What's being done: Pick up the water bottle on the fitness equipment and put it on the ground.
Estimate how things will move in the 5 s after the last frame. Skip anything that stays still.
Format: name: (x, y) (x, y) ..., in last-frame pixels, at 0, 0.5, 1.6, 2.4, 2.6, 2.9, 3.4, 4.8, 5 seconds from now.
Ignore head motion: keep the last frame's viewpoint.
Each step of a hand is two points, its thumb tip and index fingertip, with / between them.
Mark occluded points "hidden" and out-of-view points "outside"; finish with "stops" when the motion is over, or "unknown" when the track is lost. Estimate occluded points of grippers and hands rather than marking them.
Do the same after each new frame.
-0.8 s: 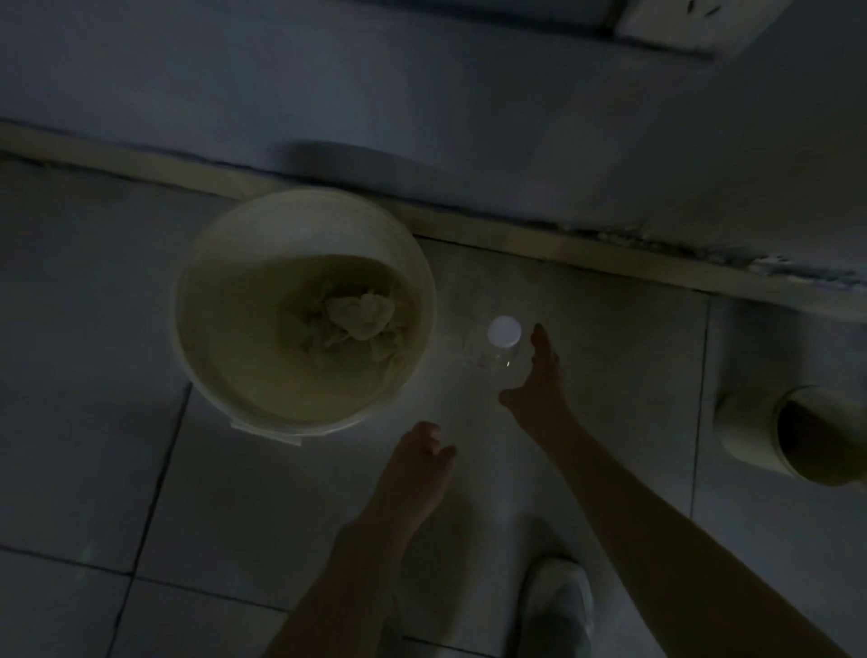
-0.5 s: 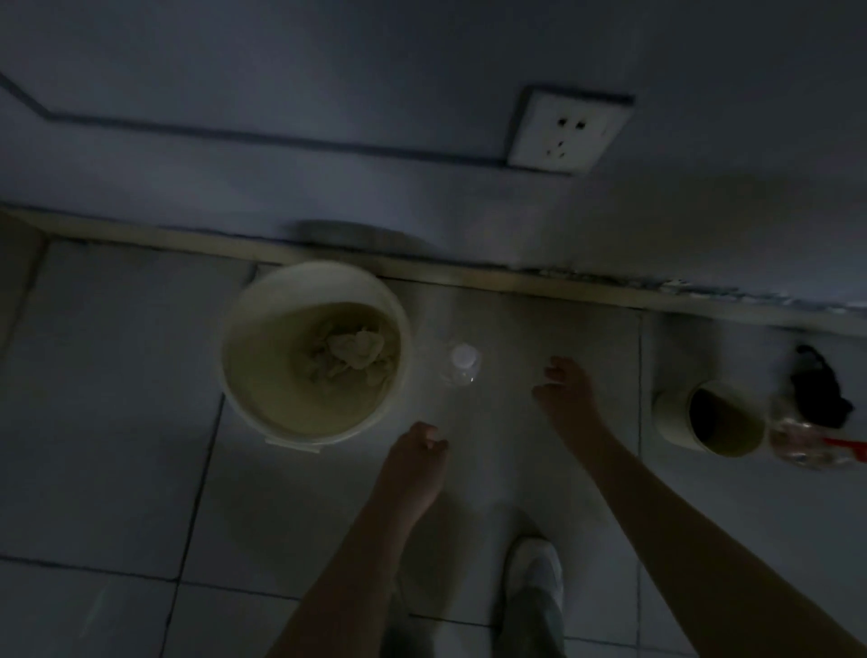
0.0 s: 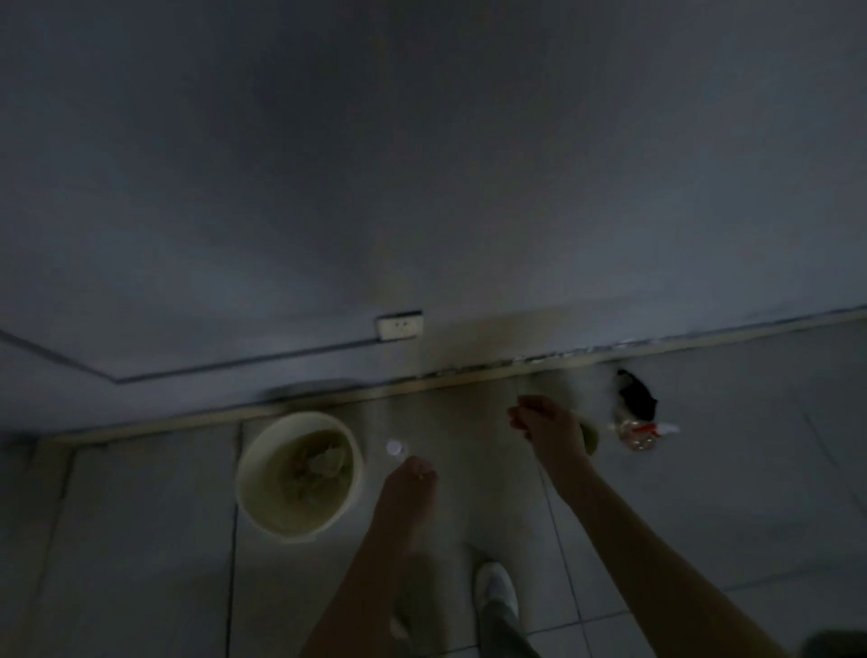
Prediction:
left hand: (420, 473)/(427, 468) (658, 447)/(661, 472) unknown
right hand: (522, 417)/(517, 409) outside unknown

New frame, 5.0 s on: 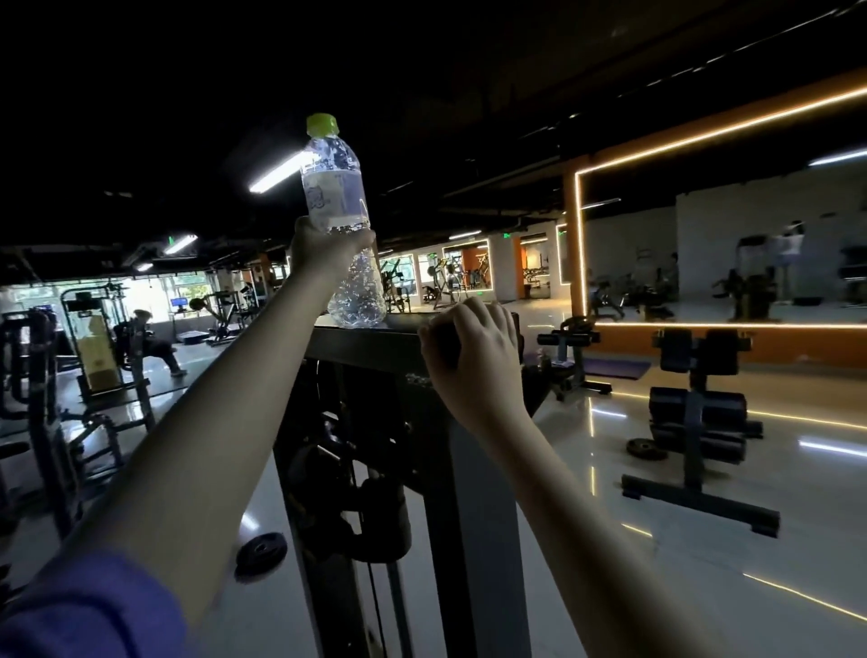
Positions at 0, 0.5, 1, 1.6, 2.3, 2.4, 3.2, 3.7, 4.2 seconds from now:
clear water bottle with green cap: (341, 224) (300, 351) outside hidden hidden hidden hidden hidden hidden
left hand: (369, 231)/(328, 222) (344, 349)/(328, 333) outside unknown
right hand: (425, 324)/(438, 330) (437, 325)/(441, 314) (473, 576)/(443, 555) unknown

